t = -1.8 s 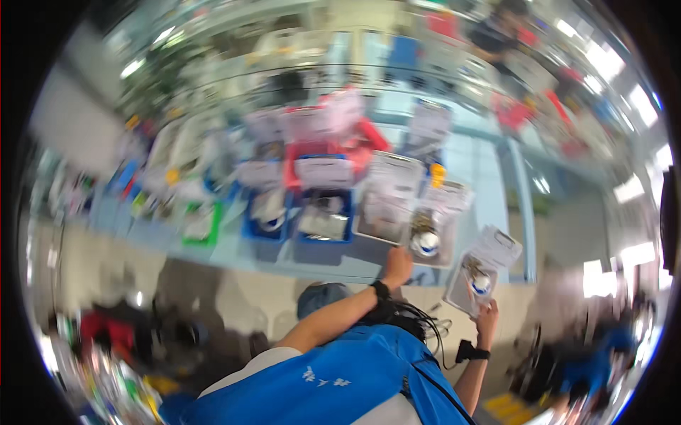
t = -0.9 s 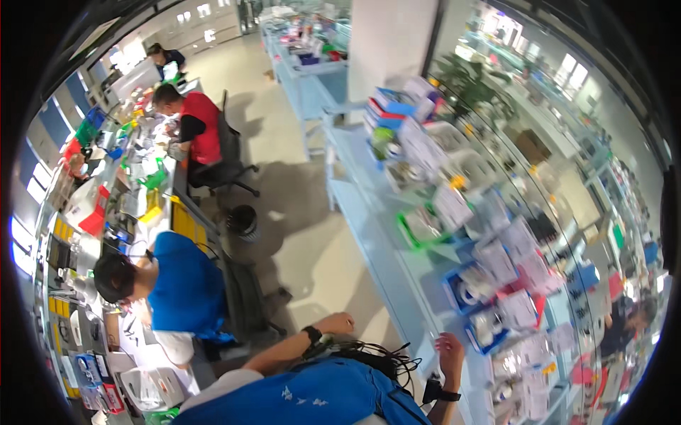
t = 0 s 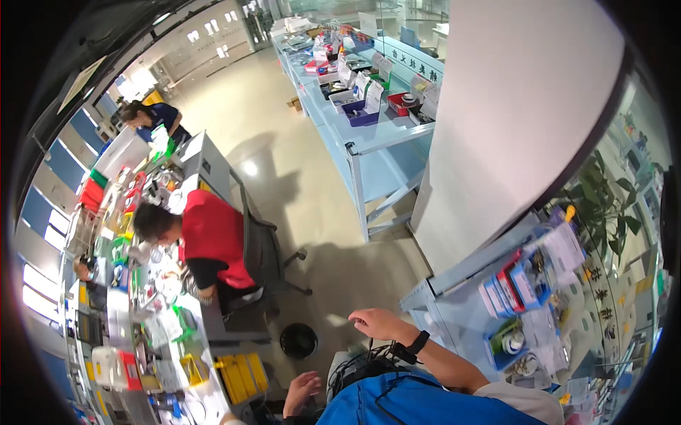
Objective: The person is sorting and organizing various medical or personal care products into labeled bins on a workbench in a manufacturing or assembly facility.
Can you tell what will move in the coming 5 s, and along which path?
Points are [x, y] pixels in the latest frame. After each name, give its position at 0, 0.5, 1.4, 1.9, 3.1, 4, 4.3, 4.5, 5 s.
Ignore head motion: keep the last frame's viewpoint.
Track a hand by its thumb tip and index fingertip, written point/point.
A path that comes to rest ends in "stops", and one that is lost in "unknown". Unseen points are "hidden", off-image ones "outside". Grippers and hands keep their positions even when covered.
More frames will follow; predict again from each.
left hand: [319, 379]/[321, 375] [288, 218]/[291, 217] [267, 112]/[270, 119] [267, 88]/[269, 91] [301, 57]/[305, 60] [307, 62]/[312, 63] [321, 52]/[325, 54] [328, 66]/[335, 70] [326, 79]/[332, 83]
right hand: [360, 323]/[357, 319] [323, 205]/[323, 202] [294, 104]/[296, 105] [291, 76]/[293, 78] [324, 76]/[327, 80] [321, 79]/[333, 78] [322, 82]/[333, 78] [324, 82]/[333, 83] [326, 81]/[338, 79]

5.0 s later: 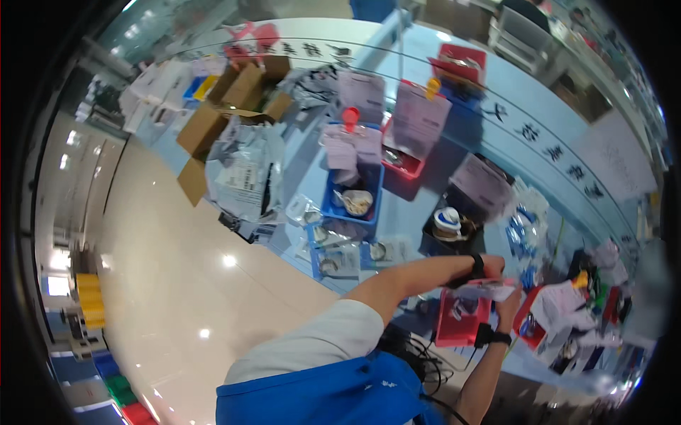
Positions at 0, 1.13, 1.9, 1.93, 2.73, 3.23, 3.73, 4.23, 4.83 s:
stack of blue and white packets: hidden [539, 287] [213, 344] [207, 339] [169, 242] [149, 194] [132, 178] [141, 180] [183, 277]
clear bag with orange item: hidden hidden [196, 143] [196, 143] [196, 143] [196, 143] [197, 143] [163, 191] [199, 275]
left hand: [496, 284]/[499, 274] [488, 219]/[498, 219] [252, 317]/[262, 311] [246, 315]/[255, 308] [195, 246]/[208, 246] [168, 205]/[182, 196] [144, 185]/[159, 176] [155, 194]/[173, 188] [190, 269]/[213, 252]
right hand: [497, 288]/[525, 276] [531, 285]/[551, 279] [257, 342]/[259, 321] [250, 338]/[252, 318] [189, 265]/[198, 244] [173, 190]/[181, 188] [194, 145]/[207, 142] [158, 194]/[168, 192] [186, 282]/[194, 273]

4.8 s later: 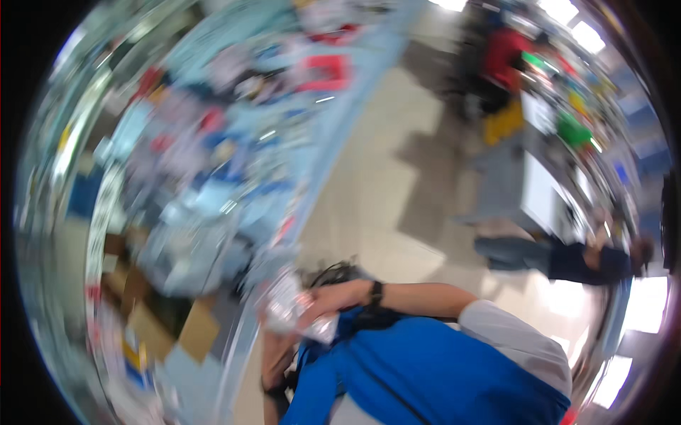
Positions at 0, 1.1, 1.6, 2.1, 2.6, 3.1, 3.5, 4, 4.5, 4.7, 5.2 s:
stack of blue and white packets: [289, 310] [346, 227] [377, 230] [376, 230] [373, 247] [318, 224] [322, 201] [363, 196] [347, 315] [347, 326] [298, 290]
clear bag with orange item: [298, 306] [346, 203] [372, 202] [362, 210] [363, 228] [317, 203] [320, 243] [325, 283] [328, 314] [329, 325] [289, 290]
large gray plastic mailer bag: [186, 253] [95, 214] [128, 223] [146, 303] [190, 310] [164, 159] [166, 139] [258, 225] [313, 352] [319, 355] [301, 332]
crumpled gray and black mailer bag: [142, 191] [142, 191] [133, 186] [148, 279] [188, 283] [191, 147] [212, 162] [242, 183] [308, 345] [320, 347] [311, 327]
left hand: [292, 321]/[274, 293] [98, 233]/[92, 238] [151, 198]/[135, 197] [129, 307]/[118, 308] [212, 309]/[186, 306] [171, 195]/[156, 185] [189, 156]/[184, 150] [269, 242]/[246, 242] [324, 342]/[309, 350] [327, 345]/[323, 341] [304, 330]/[301, 330]
right hand: [307, 324]/[300, 321] [350, 213]/[337, 211] [375, 213]/[369, 205] [365, 222]/[356, 225] [372, 246]/[356, 234] [319, 217]/[304, 212] [312, 177]/[295, 196] [342, 180]/[332, 204] [336, 324]/[329, 320] [338, 334]/[332, 330] [294, 295]/[290, 290]

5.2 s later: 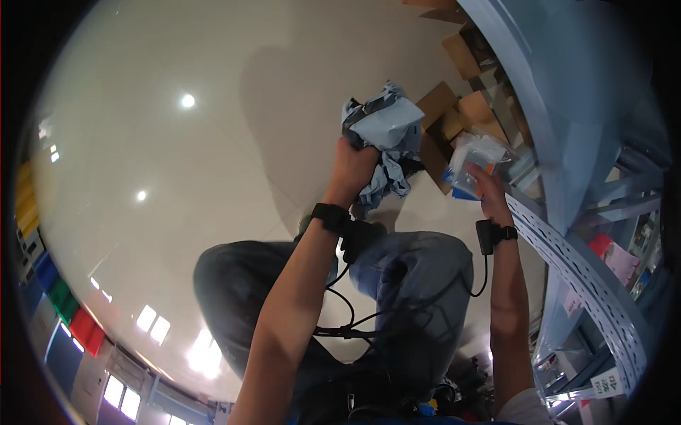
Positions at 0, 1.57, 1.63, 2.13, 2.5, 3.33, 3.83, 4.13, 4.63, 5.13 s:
stack of blue and white packets: [468, 172] [437, 155] [437, 155] [465, 135] [417, 91] [585, 380] hidden hidden hidden hidden
clear bag with orange item: [481, 155] [436, 143] [436, 143] [458, 127] [406, 84] [589, 372] hidden hidden hidden hidden
large gray plastic mailer bag: [383, 130] [503, 87] [498, 83] [521, 61] [489, 59] hidden hidden hidden hidden hidden
crumpled gray and black mailer bag: [387, 170] [506, 94] [500, 89] [523, 67] [492, 64] hidden hidden hidden hidden hidden
small open cardboard box: [458, 133] [443, 148] [442, 146] [470, 132] [416, 94] outside hidden hidden hidden hidden
left hand: [380, 139]/[378, 124] [416, 131]/[407, 121] [416, 140]/[404, 125] [438, 132]/[431, 116] [382, 101]/[372, 87] unknown
right hand: [472, 164]/[476, 156] [528, 98]/[532, 88] [518, 94]/[526, 84] [517, 19]/[525, 15] [492, 66]/[500, 64] unknown

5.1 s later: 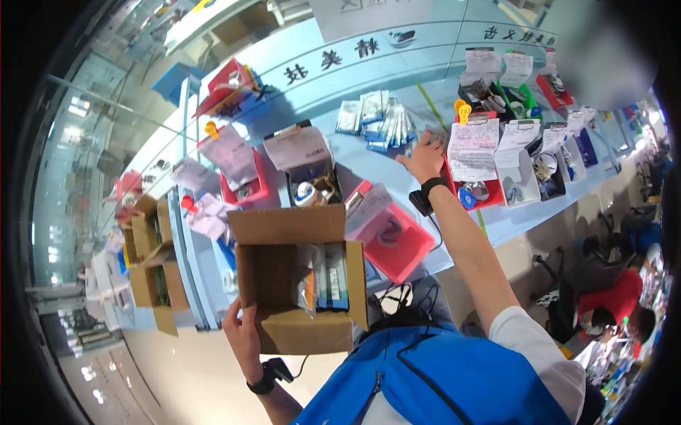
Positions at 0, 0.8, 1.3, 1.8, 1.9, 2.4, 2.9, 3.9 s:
stack of blue and white packets: [333, 276] [397, 324] hidden hidden hidden hidden hidden hidden
clear bag with orange item: [309, 282] [374, 322] hidden hidden hidden hidden hidden hidden
small open cardboard box: [300, 280] [383, 303] [410, 308] [387, 290] [378, 300] [376, 307] [399, 280] [396, 281]
small bunch of blue and white packets: [428, 143] [419, 153] [404, 301] [387, 293] [376, 300] [381, 304] [397, 283] [374, 290]
fanned pile of blue and white packets: [389, 125] [389, 125] [389, 125] [389, 125] [389, 133] [393, 151] [443, 171] [398, 278]
left hand: [253, 299]/[247, 286] [336, 325]/[324, 304] [369, 293]/[367, 274] [338, 307]/[333, 289] [333, 319]/[327, 305] [348, 333]/[343, 323] [355, 306]/[343, 293] [369, 321]/[354, 310]
right hand: [405, 157]/[437, 130] [423, 168]/[424, 145] [441, 302]/[413, 296] [404, 122]/[426, 117] [388, 123]/[422, 117] [394, 151]/[399, 148] [449, 180]/[439, 161] [392, 117]/[396, 116]

